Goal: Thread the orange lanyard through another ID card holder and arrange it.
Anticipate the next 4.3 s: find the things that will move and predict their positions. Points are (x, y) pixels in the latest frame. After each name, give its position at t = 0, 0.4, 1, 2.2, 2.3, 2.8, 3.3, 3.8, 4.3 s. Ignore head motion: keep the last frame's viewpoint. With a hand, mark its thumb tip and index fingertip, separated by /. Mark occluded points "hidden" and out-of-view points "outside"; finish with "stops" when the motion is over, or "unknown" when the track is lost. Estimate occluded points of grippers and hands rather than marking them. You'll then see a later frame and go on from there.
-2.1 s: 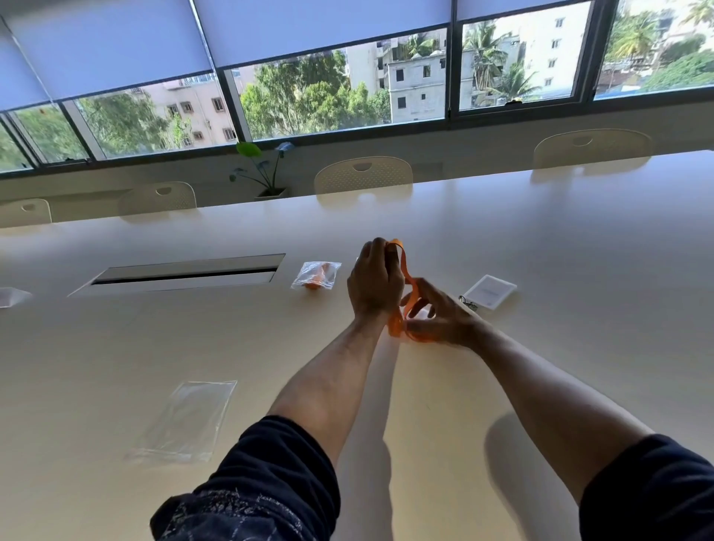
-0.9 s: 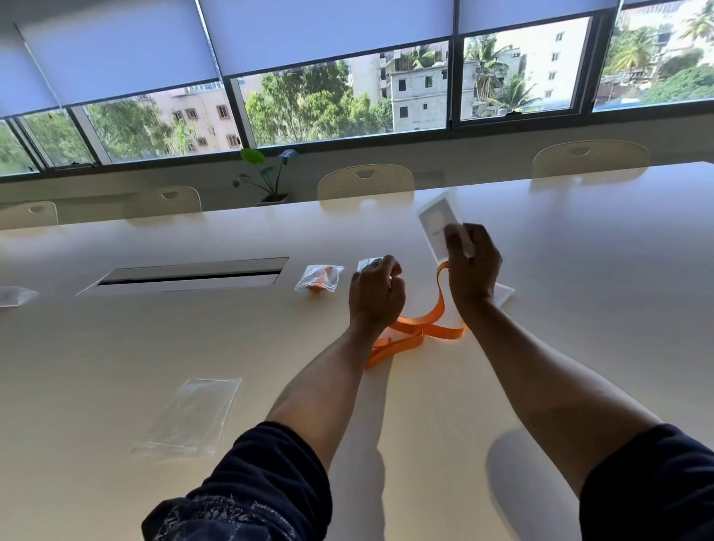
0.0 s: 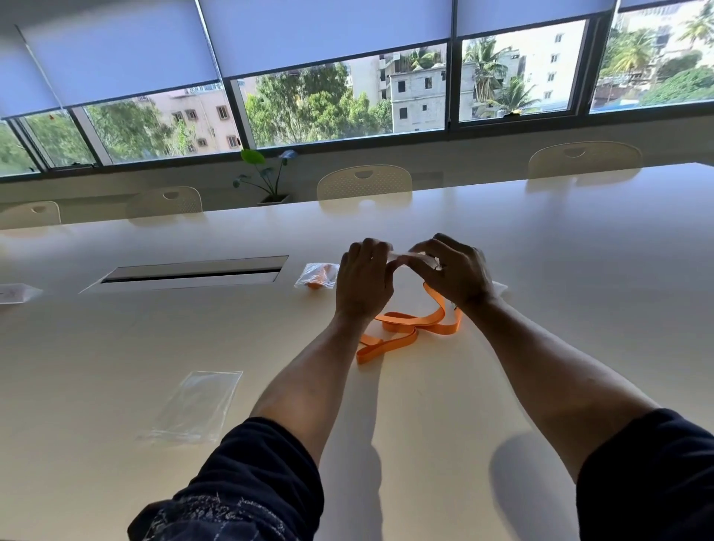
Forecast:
white ID card holder with orange lanyard: (411, 259) (381, 242) (408, 233) (330, 264) (343, 266) (395, 270) (408, 289) (398, 272) (373, 239)
left hand: (394, 263)/(385, 251) (365, 254)/(360, 253) (387, 246)/(382, 237) (317, 270)/(321, 271) (325, 269)/(331, 273) (382, 270)/(386, 275) (393, 288)/(396, 276) (384, 271)/(387, 261) (359, 248)/(359, 237)
right hand: (412, 255)/(420, 249) (412, 263)/(414, 243) (405, 253)/(419, 222) (470, 296)/(484, 276) (462, 301)/(471, 268) (419, 257)/(414, 248) (433, 256)/(419, 237) (419, 253)/(414, 249) (399, 284)/(399, 284)

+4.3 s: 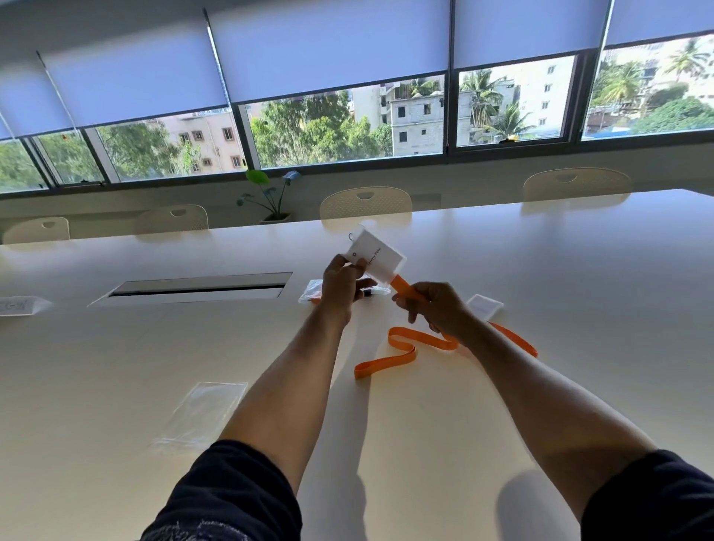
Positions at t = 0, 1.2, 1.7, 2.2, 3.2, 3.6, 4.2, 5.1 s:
white ID card holder with orange lanyard: (376, 257) (384, 328) (393, 315) (396, 322) (387, 272) (390, 274) (386, 276) (401, 330)
left hand: (362, 264)/(363, 255) (377, 320)/(389, 300) (389, 306)/(400, 300) (391, 308)/(400, 298) (375, 270)/(364, 258) (377, 270)/(364, 259) (371, 276)/(360, 262) (396, 320)/(391, 303)
right hand: (400, 299)/(399, 299) (477, 242)/(464, 245) (418, 315)/(411, 292) (419, 306)/(406, 308) (396, 312)/(390, 313) (396, 299)/(397, 310) (401, 308)/(394, 317) (411, 293)/(399, 289)

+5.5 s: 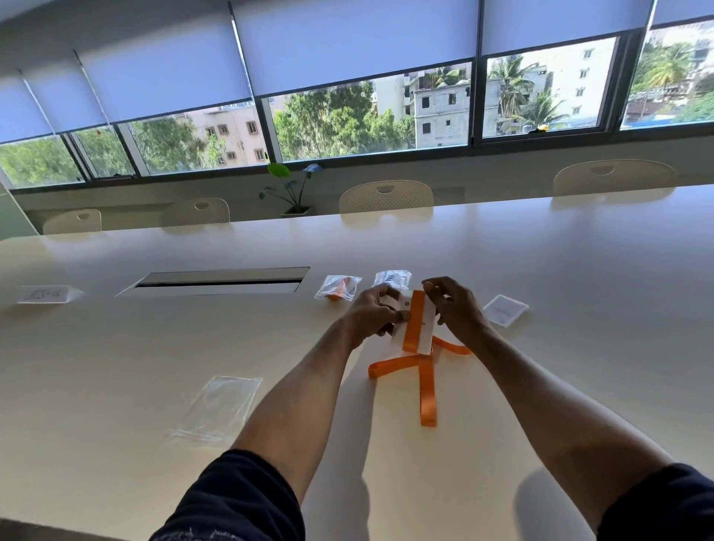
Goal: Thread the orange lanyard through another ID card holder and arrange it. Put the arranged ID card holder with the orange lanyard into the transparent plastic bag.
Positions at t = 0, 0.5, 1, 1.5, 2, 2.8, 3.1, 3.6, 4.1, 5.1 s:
white ID card holder with orange lanyard: (417, 322) (404, 277) (397, 277) (406, 293) (406, 329) (397, 339) (397, 338) (396, 338) (396, 329) (432, 311)
left hand: (410, 311)/(402, 295) (391, 273)/(378, 264) (382, 276)/(373, 262) (400, 285)/(388, 272) (399, 317)/(395, 299) (288, 332)/(271, 331) (263, 371)/(238, 362) (250, 374)/(247, 362) (235, 366)/(236, 361) (315, 343)/(309, 324)
right hand: (426, 288)/(425, 284) (413, 306)/(408, 308) (410, 301)/(410, 311) (410, 296)/(406, 291) (415, 310)/(414, 294) (421, 330)/(413, 319) (422, 329)/(412, 318) (421, 328)/(415, 317) (427, 325)/(420, 310) (457, 308)/(462, 300)

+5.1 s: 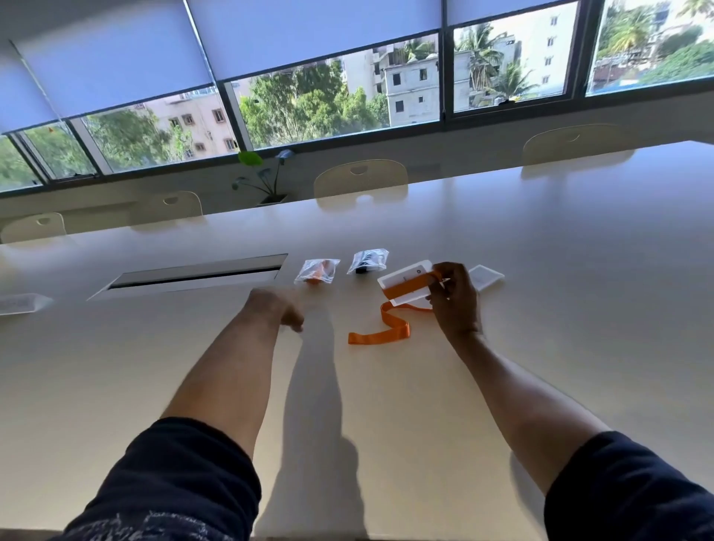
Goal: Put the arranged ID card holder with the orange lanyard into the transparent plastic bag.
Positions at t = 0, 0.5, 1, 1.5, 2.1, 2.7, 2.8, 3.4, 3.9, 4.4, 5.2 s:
white ID card holder with orange lanyard: (408, 284) (395, 288) (400, 286) (401, 284) (410, 279) (389, 286) (389, 285) (374, 264) (372, 280) (378, 283) (386, 276)
transparent plastic bag: hidden hidden hidden (222, 334) (355, 336) (359, 337) (355, 334) (323, 284) (324, 294) (340, 297) (358, 299)
left hand: (297, 327)/(289, 308) (260, 342)/(264, 332) (252, 343)/(261, 330) (267, 310)/(275, 298) (350, 294)/(354, 291) (373, 346)/(361, 339) (364, 340)/(360, 338) (351, 293)/(341, 295) (340, 287)/(338, 276) (347, 278)/(348, 284) (352, 270)/(355, 283)
right hand: (432, 279)/(436, 271) (414, 290)/(415, 281) (421, 285)/(424, 279) (425, 283)/(430, 276) (433, 280)/(437, 272) (403, 289)/(403, 278) (404, 287)/(404, 276) (397, 263)/(407, 255) (396, 277)/(404, 269) (399, 279)/(406, 270) (409, 277)/(415, 269)

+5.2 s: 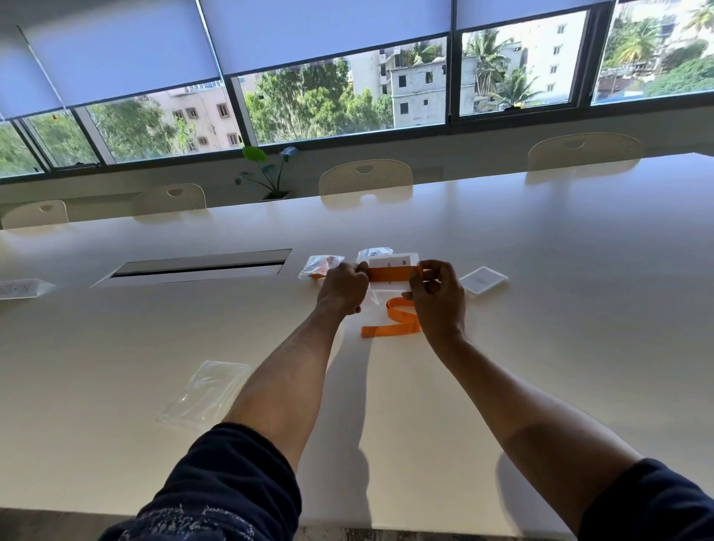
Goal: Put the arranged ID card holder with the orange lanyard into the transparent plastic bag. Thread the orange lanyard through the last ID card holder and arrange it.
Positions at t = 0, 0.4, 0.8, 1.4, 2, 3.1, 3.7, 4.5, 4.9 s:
white ID card holder with orange lanyard: (393, 273) (391, 285) (392, 293) (391, 266) (363, 250) (326, 249) (330, 256) stops
transparent plastic bag: (377, 288) (384, 289) (389, 291) (388, 261) (366, 247) (328, 250) (333, 259) stops
left hand: (358, 266)/(360, 279) (384, 270)/(387, 290) (397, 271)/(393, 292) (392, 266)/(380, 261) (379, 269)/(372, 264) (324, 267)/(321, 266) (342, 258)/(321, 251) (334, 261)/(321, 252) (341, 267)/(322, 255)
right hand: (416, 274)/(421, 267) (404, 281)/(406, 274) (396, 291)/(401, 295) (402, 266)/(406, 269) (381, 265)/(389, 257) (367, 255)/(377, 238) (366, 267)/(368, 258) (361, 275)/(363, 262) (362, 276)/(361, 262)

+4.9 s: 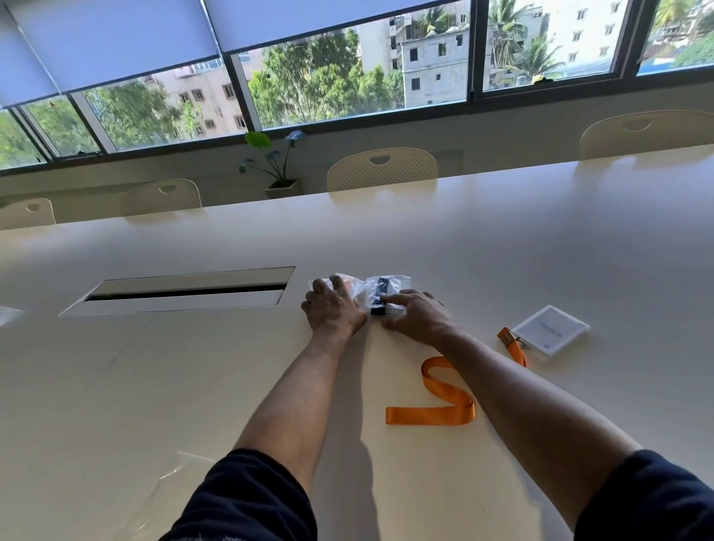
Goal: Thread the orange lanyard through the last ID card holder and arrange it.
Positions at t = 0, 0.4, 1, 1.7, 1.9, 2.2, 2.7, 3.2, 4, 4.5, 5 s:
white ID card holder with orange lanyard: (347, 288) (345, 283) (344, 284) (336, 298) stops
white ID card holder with orange lanyard: (550, 331) (550, 331) (550, 331) (543, 333) (562, 351) (575, 371) (507, 337) (479, 324) (416, 253) (377, 298) (414, 374)
transparent plastic bag: (350, 289) (348, 286) (349, 285) (339, 298) stops
plastic bag with black lanyard badge: (387, 292) (387, 293) (388, 293) (390, 310) stops
left hand: (356, 301)/(332, 282) (350, 299)/(320, 274) (360, 289)/(326, 275) (499, 397)/(474, 350) (466, 388)/(472, 354) (457, 389)/(469, 353) (513, 338)/(486, 373) (480, 323)/(475, 315) (413, 271)/(389, 269) (381, 296)/(354, 297) (409, 372)/(404, 348)
right hand: (384, 317)/(382, 294) (385, 316)/(382, 297) (393, 320)/(390, 286) (524, 330)/(505, 322) (556, 379)/(519, 344) (559, 397)/(533, 341) (509, 316)/(511, 305) (525, 269)/(481, 299) (453, 341)/(435, 349) (441, 369)/(437, 368) (501, 277)/(497, 272)

